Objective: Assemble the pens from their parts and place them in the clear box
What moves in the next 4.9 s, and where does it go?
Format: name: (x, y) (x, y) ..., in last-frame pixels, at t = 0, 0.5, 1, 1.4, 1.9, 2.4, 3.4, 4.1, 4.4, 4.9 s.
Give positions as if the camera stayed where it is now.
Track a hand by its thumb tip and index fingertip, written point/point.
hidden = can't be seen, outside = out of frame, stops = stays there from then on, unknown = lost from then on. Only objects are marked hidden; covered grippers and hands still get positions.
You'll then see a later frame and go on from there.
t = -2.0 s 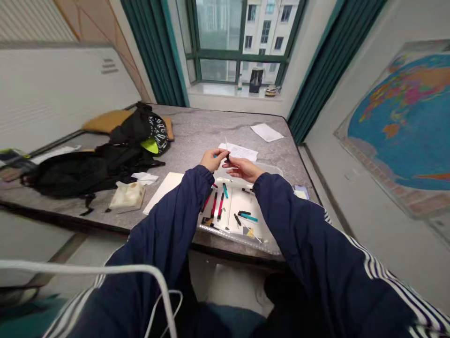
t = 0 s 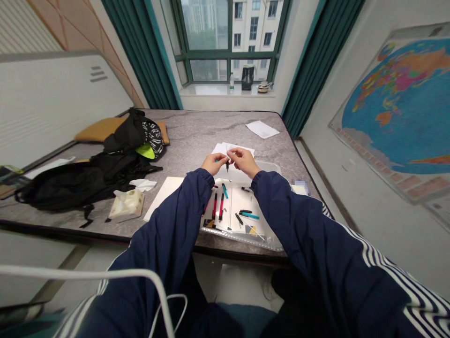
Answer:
left hand: (229, 158)/(229, 161) (228, 157)/(225, 158) (213, 149)/(218, 152) (218, 154)/(221, 151) (230, 160)/(228, 159) (227, 159)/(224, 158) stops
right hand: (227, 153)/(227, 155) (225, 165)/(225, 159) (225, 163)/(227, 160) (225, 165)/(228, 162) (227, 166)/(226, 163) (223, 181)/(231, 183) (224, 212)/(221, 209) (219, 213)/(218, 211) (216, 222)/(212, 221) (216, 215)/(214, 216)

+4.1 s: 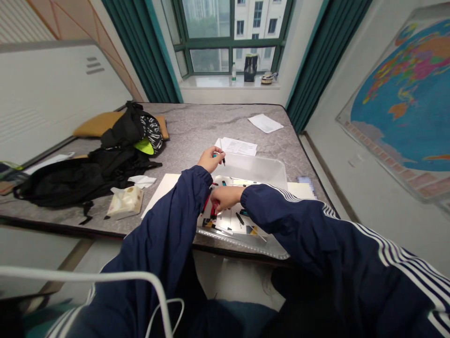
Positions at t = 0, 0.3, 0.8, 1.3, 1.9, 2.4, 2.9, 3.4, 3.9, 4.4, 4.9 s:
right hand: (218, 213)/(218, 211) (215, 221)/(211, 221) (216, 214)/(213, 216) (226, 195)/(227, 194) (229, 186)/(224, 178) (226, 181)/(221, 179) (220, 181)/(216, 182) (220, 182)/(219, 183) (223, 184)/(221, 183) (223, 158)/(222, 158) (224, 152)/(224, 150)

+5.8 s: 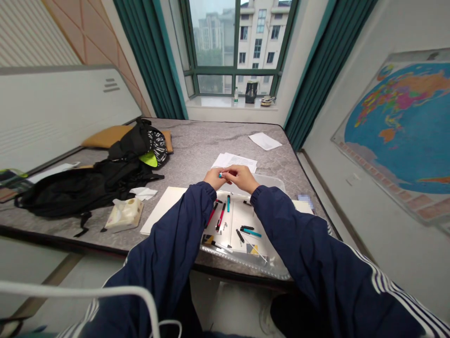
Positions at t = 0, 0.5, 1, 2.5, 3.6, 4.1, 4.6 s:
black pen tip section with refill: (231, 174) (233, 172) (231, 178) (229, 185) (236, 186) (241, 189) (241, 191)
left hand: (228, 180)/(230, 178) (231, 174)/(229, 174) (230, 167)/(230, 172) (228, 166)/(228, 169) (212, 156)/(225, 161) (222, 163)/(229, 162) (240, 180)/(242, 175)
right hand: (224, 176)/(221, 174) (233, 164)/(231, 167) (227, 175)/(226, 166) (225, 181)/(225, 179) (227, 179)/(228, 182) (232, 184)/(232, 188) (234, 188)/(234, 190)

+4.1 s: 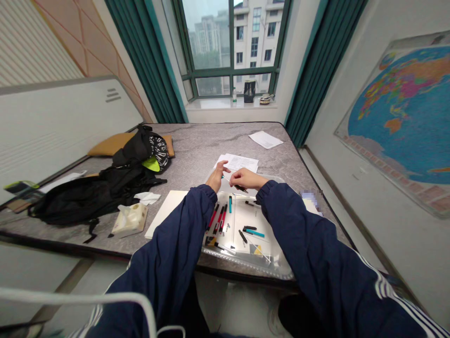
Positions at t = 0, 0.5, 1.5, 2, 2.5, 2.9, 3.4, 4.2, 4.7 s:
teal pen barrel: (222, 176) (225, 179) (230, 185) (233, 181) (235, 178) (234, 177) (233, 175) stops
black pen tip section with refill: (240, 189) (241, 191) (240, 184) (242, 181) (246, 177) (243, 177) (241, 174) stops
left hand: (220, 163)/(228, 162) (240, 180)/(242, 174) (231, 188)/(231, 186) (231, 182)/(233, 180) (233, 181)/(235, 178) (233, 178)/(235, 176) (231, 177)/(235, 177) (231, 179)/(232, 173) (233, 178)/(229, 167)
right hand: (232, 184)/(232, 188) (234, 188)/(235, 190) (231, 187)/(234, 186) (239, 183)/(237, 179) (239, 180)/(243, 175) (239, 173)/(242, 180) (238, 176)/(241, 176) (237, 176)/(243, 174) (240, 170)/(244, 176)

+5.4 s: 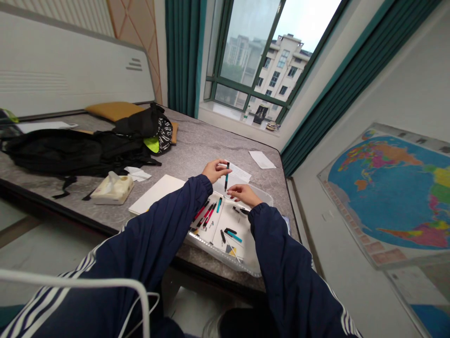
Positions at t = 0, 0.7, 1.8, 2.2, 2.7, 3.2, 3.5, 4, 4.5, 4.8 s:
teal pen barrel: (227, 175) (227, 173) (227, 173) (223, 178) (219, 182) (236, 182) (230, 181) (227, 181) (231, 179) (231, 178)
left hand: (232, 171)/(228, 164) (231, 174)/(230, 174) (232, 177)/(232, 174) (225, 201)/(231, 199) (223, 203)/(224, 203) (236, 185)/(238, 183) (235, 176)/(231, 174) (232, 173)/(228, 172) (233, 180)/(235, 178) (233, 180)/(235, 178)
right hand: (228, 192)/(229, 192) (227, 198)/(225, 194) (221, 200)/(221, 200) (233, 210)/(236, 207) (235, 205)/(235, 204) (232, 197)/(233, 196) (233, 189)/(232, 189) (233, 187)/(231, 187) (239, 177)/(238, 176) (238, 179)/(237, 177)

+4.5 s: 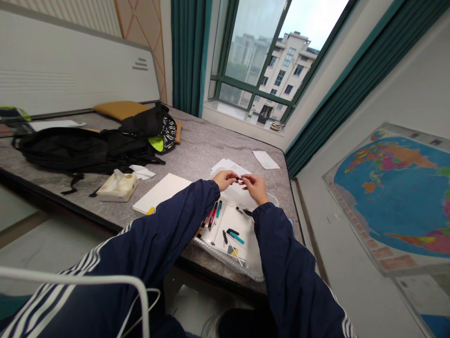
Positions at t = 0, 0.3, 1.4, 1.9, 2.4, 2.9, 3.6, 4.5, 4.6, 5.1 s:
teal pen barrel: (234, 179) (234, 178) (236, 179) (236, 178) (217, 176) (217, 175) (236, 180) stops
left hand: (236, 181)/(239, 179) (236, 180)/(238, 179) (238, 181)/(237, 178) (237, 180)/(238, 177) (229, 193)/(232, 195) (229, 192)/(231, 196) (238, 183)/(242, 174) (242, 190)/(241, 186) (242, 191)/(241, 186) (242, 183)/(243, 178)
right hand: (242, 178)/(241, 177) (241, 179)/(240, 178) (242, 178)/(241, 185) (241, 182)/(240, 179) (235, 196)/(233, 195) (232, 207)/(234, 202) (235, 195)/(232, 193) (237, 189)/(234, 188) stops

